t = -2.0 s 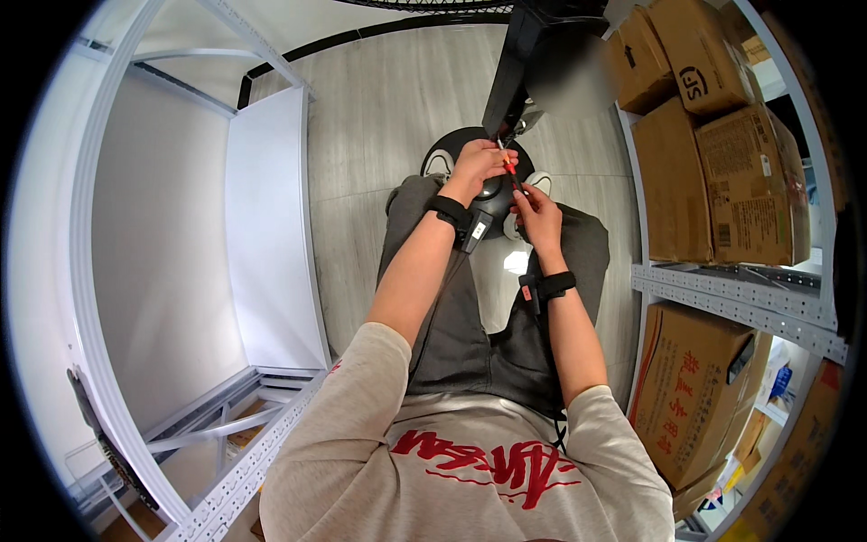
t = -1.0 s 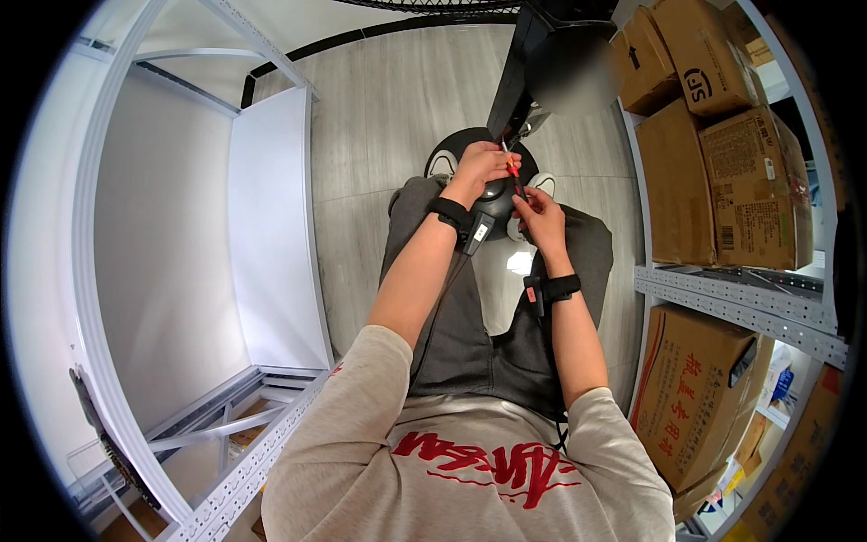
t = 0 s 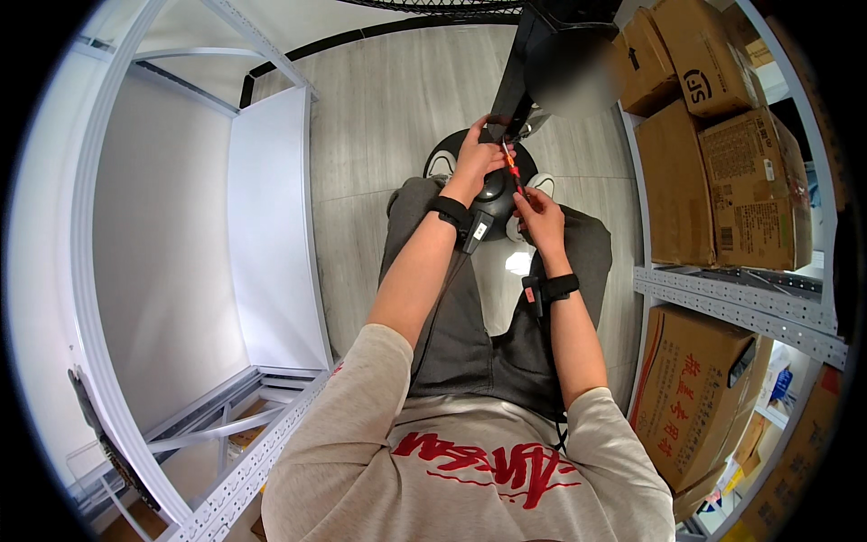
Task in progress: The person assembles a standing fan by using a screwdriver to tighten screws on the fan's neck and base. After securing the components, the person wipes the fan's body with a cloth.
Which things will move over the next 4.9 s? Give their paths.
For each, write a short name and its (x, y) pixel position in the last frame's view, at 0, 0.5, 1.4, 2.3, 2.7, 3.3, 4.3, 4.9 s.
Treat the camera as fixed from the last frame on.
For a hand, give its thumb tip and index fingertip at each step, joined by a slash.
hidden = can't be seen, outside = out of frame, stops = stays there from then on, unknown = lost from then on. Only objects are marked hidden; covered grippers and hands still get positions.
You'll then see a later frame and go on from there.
right hand: (516, 196)/(521, 191) (514, 197)/(516, 193) (521, 196)/(518, 189) (510, 180)/(511, 182) (510, 179)/(513, 179) (507, 182)/(510, 179) (504, 179)/(501, 177) (504, 178)/(502, 176)

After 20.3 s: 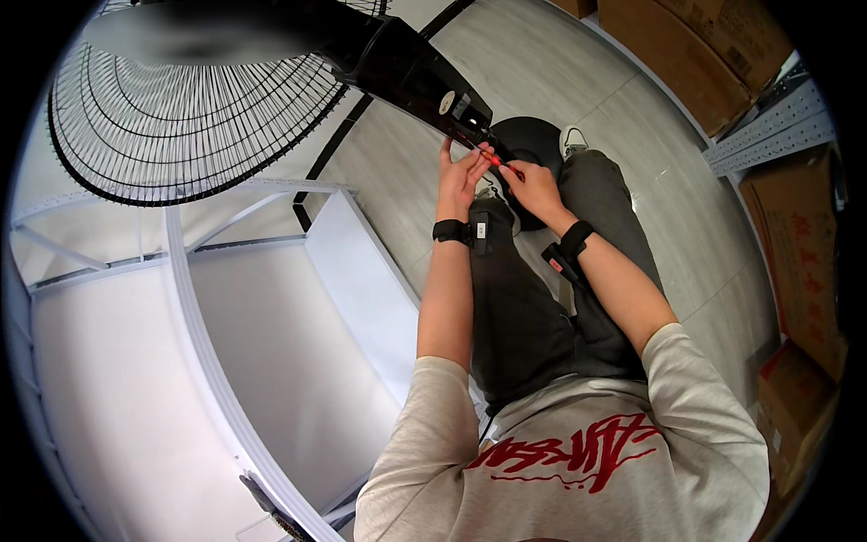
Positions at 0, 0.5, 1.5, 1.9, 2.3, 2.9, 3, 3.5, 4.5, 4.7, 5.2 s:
red and black screwdriver: (497, 161) (493, 163) (512, 176) (509, 176) (504, 166) (498, 162) stops
left hand: (475, 151)/(452, 137) (471, 153)/(447, 137) (470, 157)/(464, 148) (468, 154)/(464, 150) (471, 151)/(465, 144) (471, 153)/(472, 144) stops
right hand: (502, 168)/(506, 169) (500, 169)/(503, 175) (520, 188)/(523, 182) (518, 188)/(521, 180) (512, 175)/(516, 166) (507, 173)/(509, 165) stops

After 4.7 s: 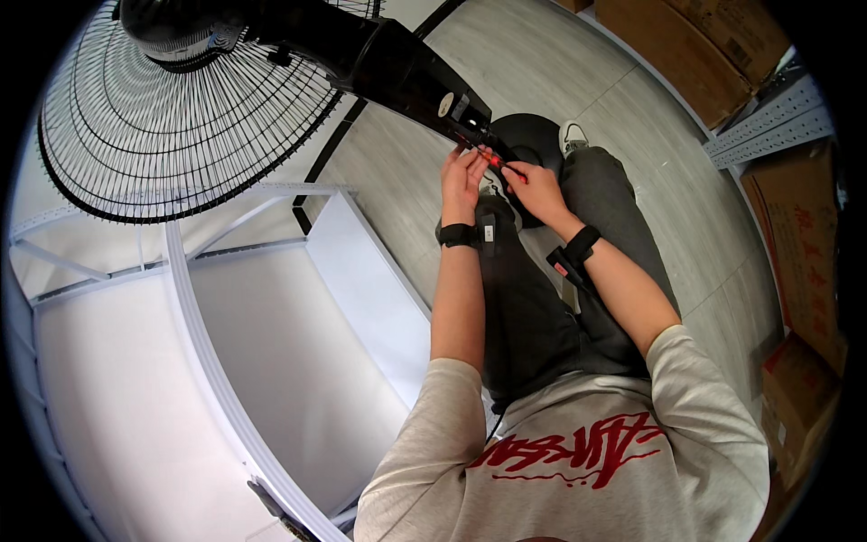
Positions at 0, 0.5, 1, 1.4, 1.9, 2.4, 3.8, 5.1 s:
right hand: (506, 170)/(507, 166) (508, 171)/(510, 162) (509, 170)/(510, 167) (509, 169)/(513, 169) (509, 170)/(513, 169) (507, 176)/(513, 170) (509, 177)/(514, 170) (510, 186)/(517, 184)

